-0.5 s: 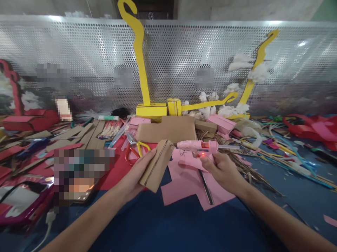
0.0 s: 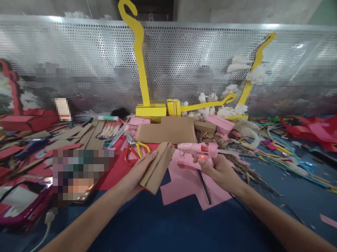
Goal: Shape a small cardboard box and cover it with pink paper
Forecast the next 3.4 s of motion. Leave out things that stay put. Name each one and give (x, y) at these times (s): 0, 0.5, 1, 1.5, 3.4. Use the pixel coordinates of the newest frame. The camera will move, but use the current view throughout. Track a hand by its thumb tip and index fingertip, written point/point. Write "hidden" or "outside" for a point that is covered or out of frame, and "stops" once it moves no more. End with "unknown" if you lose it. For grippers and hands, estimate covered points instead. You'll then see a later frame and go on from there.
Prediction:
pink hot glue gun: (203, 150) (203, 151) (202, 151) (197, 164) (198, 159)
right hand: (196, 159)/(209, 172) (196, 160)/(216, 174) (196, 160)/(207, 176) (191, 173)/(207, 184) (191, 167)/(198, 180)

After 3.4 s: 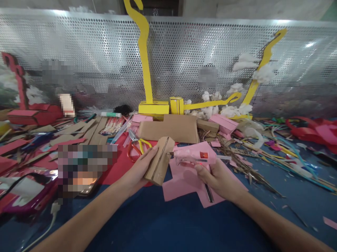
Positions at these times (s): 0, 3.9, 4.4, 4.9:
pink hot glue gun: (201, 157) (195, 172) (196, 169) (199, 160)
left hand: (159, 146)/(168, 148) (158, 147)/(166, 148) (152, 146)/(160, 148) (155, 146)/(165, 149)
right hand: (193, 165)/(200, 178) (192, 181)/(186, 185) (191, 178)/(194, 187) (193, 165)/(204, 179)

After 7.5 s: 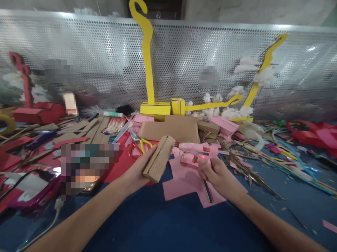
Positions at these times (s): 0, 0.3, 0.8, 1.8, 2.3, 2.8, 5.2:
small cardboard box: (158, 159) (159, 159) (159, 160) (157, 156) (155, 153) (154, 151) (167, 157)
pink hot glue gun: (203, 150) (202, 157) (202, 158) (259, 163) (287, 166) stops
pink paper strip: (189, 160) (189, 160) (189, 160) (189, 160) (189, 160) (192, 160) (169, 157)
left hand: (157, 146)/(166, 152) (157, 146)/(167, 152) (158, 147)/(168, 154) (155, 147)/(165, 150) (153, 145)/(161, 147) (151, 142)/(159, 144) (163, 152)/(171, 150)

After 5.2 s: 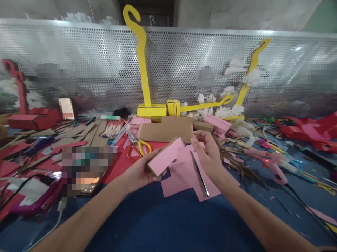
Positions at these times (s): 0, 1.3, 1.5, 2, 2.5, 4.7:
left hand: (160, 151)/(168, 150) (156, 151)/(166, 154) (157, 152)/(168, 155) (158, 153)/(169, 153) (159, 154)/(169, 154) (158, 153)/(163, 155)
right hand: (192, 141)/(192, 135) (184, 162)/(178, 141) (186, 160)/(180, 143) (187, 160)/(180, 144) (187, 159)/(180, 146) (196, 137)/(188, 132)

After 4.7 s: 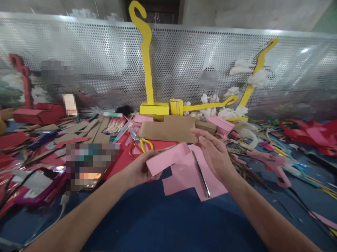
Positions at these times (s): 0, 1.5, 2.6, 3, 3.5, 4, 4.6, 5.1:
small cardboard box: (165, 157) (166, 158) (164, 153) (164, 168) (164, 170) (164, 169) (164, 162) (164, 162)
pink paper strip: (168, 158) (168, 160) (172, 150) (172, 166) (172, 169) (173, 167) (174, 154) (174, 154)
left hand: (160, 151)/(165, 153) (161, 152)/(166, 153) (162, 148)/(167, 150) (168, 155)/(173, 155) (170, 157)/(170, 163) (169, 158)/(171, 161) (162, 152)/(170, 150) (163, 153)/(169, 151)
right hand: (200, 137)/(192, 131) (192, 142)/(193, 146) (191, 143)/(185, 143) (174, 166)/(169, 163) (172, 167)/(172, 171) (172, 166)/(172, 170) (173, 170)/(168, 166) (174, 169)/(168, 166)

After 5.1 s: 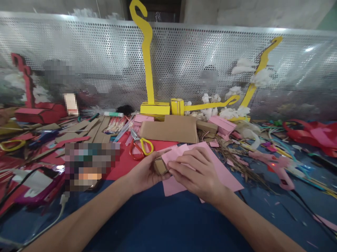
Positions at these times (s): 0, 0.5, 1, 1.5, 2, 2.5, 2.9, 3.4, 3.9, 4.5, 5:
small cardboard box: (165, 162) (167, 156) (159, 144) (156, 145) (158, 146) (165, 155) (167, 160) (165, 157) (172, 164) stops
pink paper strip: (175, 154) (173, 151) (162, 143) (158, 143) (160, 145) (169, 156) (170, 163) (166, 156) (176, 167) stops
thin metal blade: (203, 177) (203, 177) (203, 177) (202, 174) (184, 162) (171, 164) (183, 152) (193, 146) (212, 167) stops
left hand: (163, 153)/(170, 151) (161, 152)/(169, 150) (152, 143)/(158, 142) (151, 143)/(157, 141) (154, 143)/(163, 144) (162, 145)/(168, 151) (166, 149)/(171, 154) (165, 149)/(174, 154) (168, 152)/(173, 149) stops
right hand: (174, 169)/(168, 167) (174, 173)/(166, 166) (200, 138)/(201, 146) (206, 177)/(198, 178) (186, 165)/(189, 170) (175, 167)/(178, 173) (185, 154)/(190, 165) (194, 148)/(195, 152) (172, 167)/(181, 143) (174, 168)/(182, 147) (169, 179)/(179, 148)

